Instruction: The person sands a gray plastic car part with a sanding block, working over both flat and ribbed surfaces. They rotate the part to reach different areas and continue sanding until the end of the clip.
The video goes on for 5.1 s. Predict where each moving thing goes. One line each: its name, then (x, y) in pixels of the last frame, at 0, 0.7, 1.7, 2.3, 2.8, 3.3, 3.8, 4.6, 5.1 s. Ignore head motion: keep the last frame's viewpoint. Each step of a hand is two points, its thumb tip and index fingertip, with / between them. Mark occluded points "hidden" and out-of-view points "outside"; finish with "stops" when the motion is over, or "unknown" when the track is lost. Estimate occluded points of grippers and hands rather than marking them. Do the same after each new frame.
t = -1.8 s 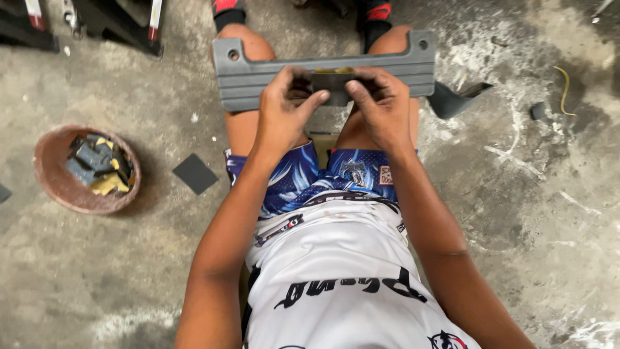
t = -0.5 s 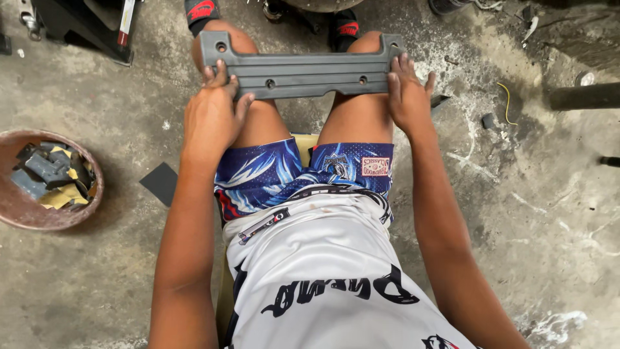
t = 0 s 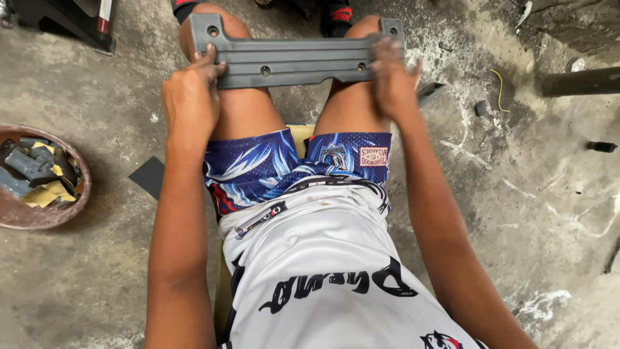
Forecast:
gray ribbed plastic car part: (297, 61) (299, 61) (294, 66) (294, 61) (295, 62) (296, 66) (297, 68) (306, 62) (311, 50)
gray and yellow sandpaper piece: hidden (396, 60) (396, 63) (402, 55) (337, 55) (272, 55) (315, 41) (284, 44) (297, 56)
left hand: (213, 73)/(225, 66) (229, 72)/(233, 66) (312, 115)/(309, 110) (277, 65)/(258, 45) (237, 54)/(166, 10) (229, 45)/(172, 8) (230, 50)/(174, 8) (219, 41)/(173, 4) (285, 56)/(287, 9)
right hand: (374, 53)/(369, 32) (398, 64)/(399, 57) (389, 125)/(393, 117) (367, 66)/(386, 34) (371, 36)/(383, 8) (264, 109)/(270, 57) (293, 73)/(300, 35) (261, 95)/(261, 50) (315, 67)/(309, 59)

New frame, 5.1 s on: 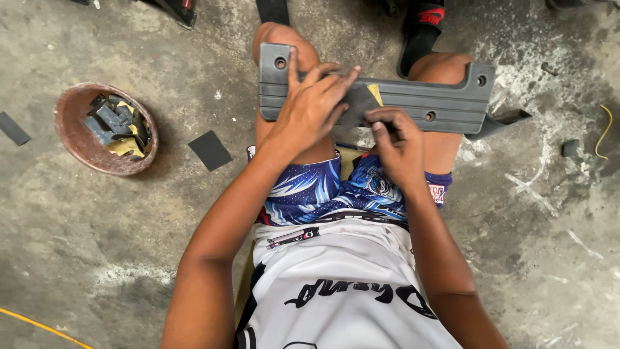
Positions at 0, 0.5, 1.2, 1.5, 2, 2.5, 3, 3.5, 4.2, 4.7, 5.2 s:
gray and yellow sandpaper piece: (360, 102) (285, 96) (337, 97) (336, 101) (363, 119) (347, 114) (272, 64) (283, 74) (272, 66) (298, 75) (306, 86)
left hand: (346, 105)/(359, 64) (283, 137)/(277, 123) (363, 131)/(356, 84) (358, 136)/(352, 84) (385, 157)/(379, 113) (371, 143)/(367, 102) (310, 85)/(288, 45) (314, 101)/(306, 60) (309, 91)/(291, 49) (335, 105)/(323, 67) (336, 111)/(326, 74)
right hand: (374, 124)/(371, 115) (464, 82)/(466, 70) (471, 78)/(467, 71) (469, 76)/(463, 71) (475, 76)/(466, 74) (474, 74)/(465, 70) (468, 76)/(460, 72) (467, 76)/(460, 72) (476, 78)/(467, 74) (477, 78)/(467, 75) (471, 76)/(461, 74)

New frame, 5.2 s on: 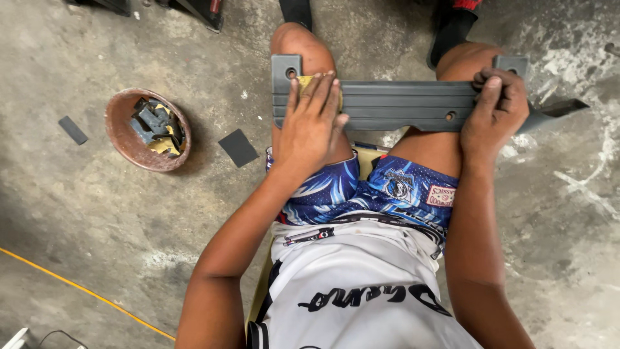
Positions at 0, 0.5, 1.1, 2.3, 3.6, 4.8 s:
gray ribbed plastic car part: (395, 104) (390, 106) (390, 105) (381, 108) (388, 100) (394, 101)
gray and yellow sandpaper piece: (318, 92) (403, 101) (430, 101) (423, 122) (499, 115) (450, 111)
left hand: (346, 118)/(336, 81) (419, 132)/(419, 95) (443, 137)/(445, 99) (408, 105)/(425, 108) (291, 84)/(277, 88) (287, 82)/(277, 96)
right hand: (496, 76)/(486, 74) (503, 81)/(491, 78) (505, 83)/(492, 81) (465, 124)/(452, 101) (474, 143)/(483, 116) (428, 146)/(436, 116)

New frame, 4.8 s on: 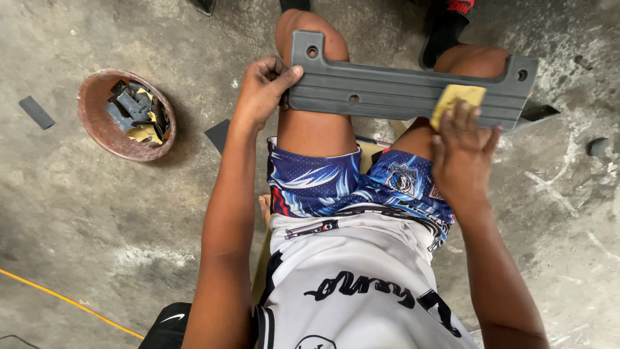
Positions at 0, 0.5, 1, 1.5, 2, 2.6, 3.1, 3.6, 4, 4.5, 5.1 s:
gray ribbed plastic car part: (407, 93) (394, 94) (396, 95) (393, 94) (396, 101) (403, 98) (396, 81) (382, 89) (380, 94) (378, 92) (364, 75)
gray and yellow sandpaper piece: (457, 106) (381, 85) (357, 85) (392, 81) (431, 89) (538, 101) outside (613, 57) (604, 62) (607, 54) (613, 44)
left hand: (300, 68)/(289, 82) (291, 72)/(286, 80) (296, 70)/(288, 81) (295, 70)/(289, 80) (298, 77)/(291, 85) (299, 80)/(294, 60) (182, 101)/(180, 60) (186, 102)/(179, 59) (182, 103)/(176, 59) (178, 106)/(173, 62) (155, 75)/(191, 52)
right hand: (434, 139)/(443, 111) (372, 128)/(374, 94) (348, 131)/(349, 99) (369, 115)/(374, 86) (414, 124)/(417, 76) (548, 98)/(531, 87) outside outside/(618, 77) (536, 101)/(601, 63) (607, 93)/(612, 57) (616, 44)/(541, 43)

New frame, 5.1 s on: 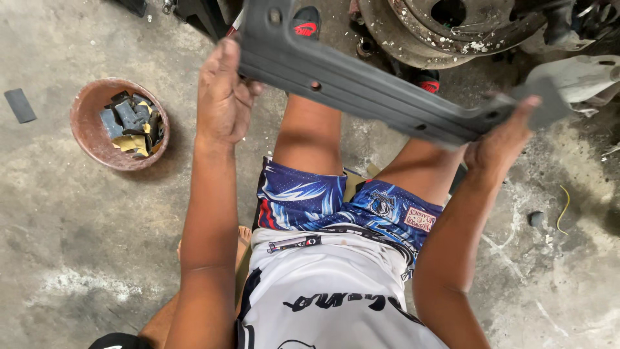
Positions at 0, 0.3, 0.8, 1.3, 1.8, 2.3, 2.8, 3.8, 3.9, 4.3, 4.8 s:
gray ribbed plastic car part: (373, 92) (333, 75) (268, 35) (324, 43) (358, 44) (360, 44) (341, 37) (349, 39) (328, 19) outside outside
gray and yellow sandpaper piece: (541, 103) (480, 117) (431, 124) (422, 87) (426, 74) (408, 65) (403, 91) (392, 93) (374, 120) (363, 129) (385, 147)
left hand: (224, 47)/(250, 43) (267, 53)/(270, 40) (232, 41)/(318, 34) (283, 54)/(362, 45) (307, 73)/(373, 73) (328, 84)/(382, 67) (313, 73)/(369, 57) (345, 91)/(332, 51) (316, 72)/(349, 56) (270, 26)/(336, 19) outside
right hand: (542, 101)/(495, 99) (480, 115)/(457, 102) (422, 129)/(420, 117) (415, 110)/(415, 97) (422, 81)/(451, 56) (415, 74)/(423, 47) (402, 97)/(408, 88) (377, 90)/(381, 78) (370, 97)/(372, 85) (354, 121)/(356, 111) (377, 147)/(384, 142)

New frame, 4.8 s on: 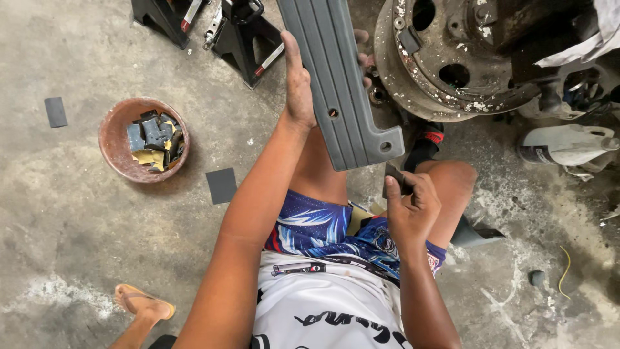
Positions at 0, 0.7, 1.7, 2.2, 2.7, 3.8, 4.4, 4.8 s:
gray ribbed plastic car part: (320, 41) (347, 43) (384, 91) (375, 73) (385, 72) (386, 69) (369, 40) (375, 42)
gray and yellow sandpaper piece: (396, 180) (384, 156) (424, 82) (453, 28) (427, 68) (417, 93) (381, 173) (394, 166)
left hand: (278, 38)/(357, 33) (313, 44)/(379, 43) (350, 106)/(405, 122) (336, 89)/(395, 101) (348, 87)/(394, 104) (349, 81)/(395, 97) (323, 29)/(391, 29) (324, 31)/(399, 32)
right hand: (389, 179)/(396, 176) (379, 148)/(383, 140) unknown

